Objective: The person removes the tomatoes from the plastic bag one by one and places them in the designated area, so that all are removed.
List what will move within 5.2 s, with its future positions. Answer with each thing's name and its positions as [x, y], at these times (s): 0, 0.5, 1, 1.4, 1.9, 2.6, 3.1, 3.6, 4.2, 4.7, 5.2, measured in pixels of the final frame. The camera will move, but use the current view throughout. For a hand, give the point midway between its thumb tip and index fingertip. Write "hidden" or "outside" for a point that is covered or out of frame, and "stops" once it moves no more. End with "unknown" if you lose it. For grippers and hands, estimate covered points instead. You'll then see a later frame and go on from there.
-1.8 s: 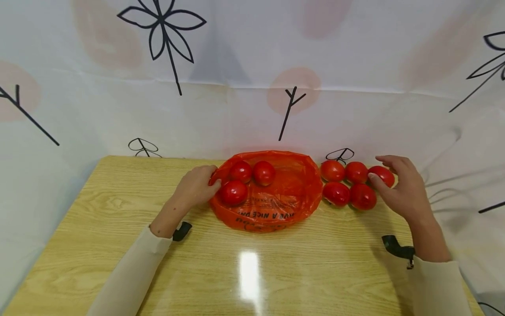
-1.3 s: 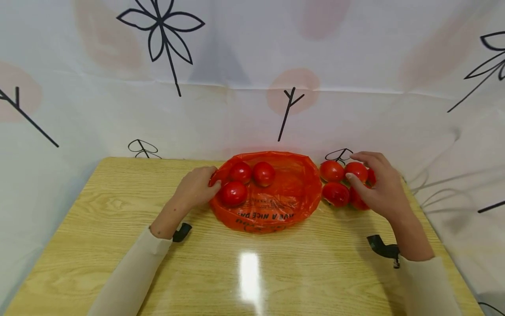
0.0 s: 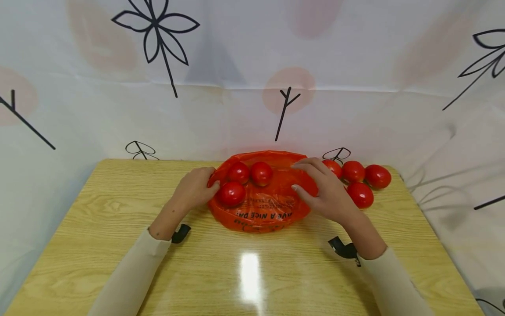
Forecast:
red tomato: [231, 194] [231, 194] [231, 194] [231, 194] [231, 194] [230, 195] [236, 201] [237, 201] [241, 198] [249, 193] [257, 193]
right hand: [300, 180] [283, 183] [267, 188] [256, 192] [247, 195] [237, 197] [238, 203] [238, 202] [244, 199] [253, 194] [260, 195]

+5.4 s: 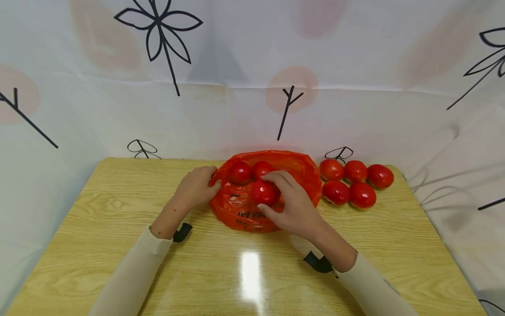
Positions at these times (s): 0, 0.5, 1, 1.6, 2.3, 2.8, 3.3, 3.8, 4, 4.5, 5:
red tomato: [264, 193] [275, 194] [288, 197] [305, 200] [335, 196] [355, 192] [373, 188] [389, 185] [393, 186] [396, 191] [396, 196]
right hand: [267, 194] [281, 195] [294, 198] [312, 200] [345, 197] [365, 193] [384, 187] [402, 184] [405, 184] [406, 190] [404, 194]

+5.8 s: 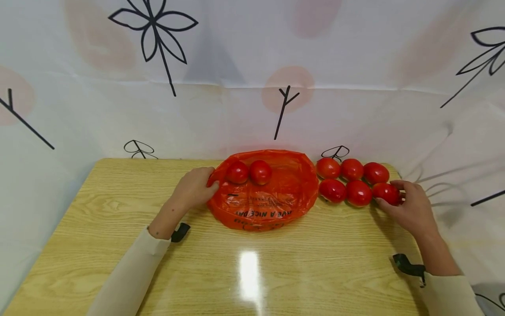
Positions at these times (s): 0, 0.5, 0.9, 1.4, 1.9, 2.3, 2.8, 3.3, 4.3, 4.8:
right hand: [394, 192] [393, 192] [394, 191] [393, 187] [380, 183] [364, 182] [348, 180] [338, 177] [315, 175] [304, 177]

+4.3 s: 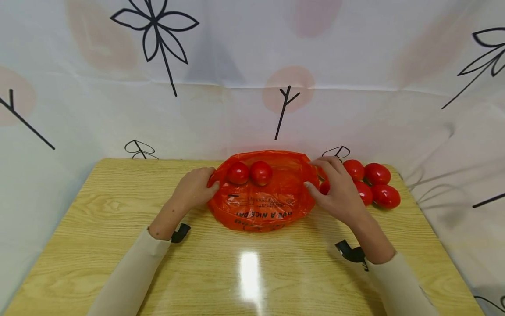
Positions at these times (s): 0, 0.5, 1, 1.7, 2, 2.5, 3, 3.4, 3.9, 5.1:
red tomato: [261, 173] [261, 173] [261, 173] [261, 173] [261, 173] [259, 172] [260, 177] [260, 179] [259, 181] [270, 188]
right hand: [316, 176] [304, 177] [291, 176] [277, 174] [271, 174] [265, 175] [265, 178] [264, 180] [263, 182] [274, 190]

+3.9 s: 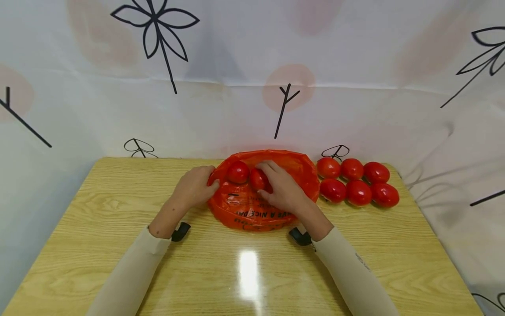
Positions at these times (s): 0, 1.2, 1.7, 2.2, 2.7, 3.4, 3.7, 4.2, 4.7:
red tomato: [259, 179] [269, 185] [276, 189] [285, 191] [299, 195] [320, 198] [327, 200] [334, 204] [337, 208]
right hand: [263, 180] [273, 188] [280, 193] [291, 196] [304, 199] [326, 201] [333, 203] [339, 207] [344, 212]

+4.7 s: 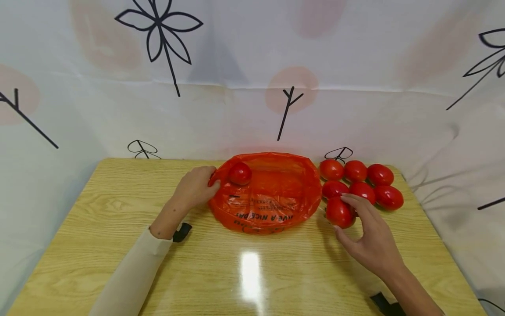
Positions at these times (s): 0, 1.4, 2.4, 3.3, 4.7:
right hand: [347, 215] [344, 221] [344, 216] [327, 207] [291, 186]

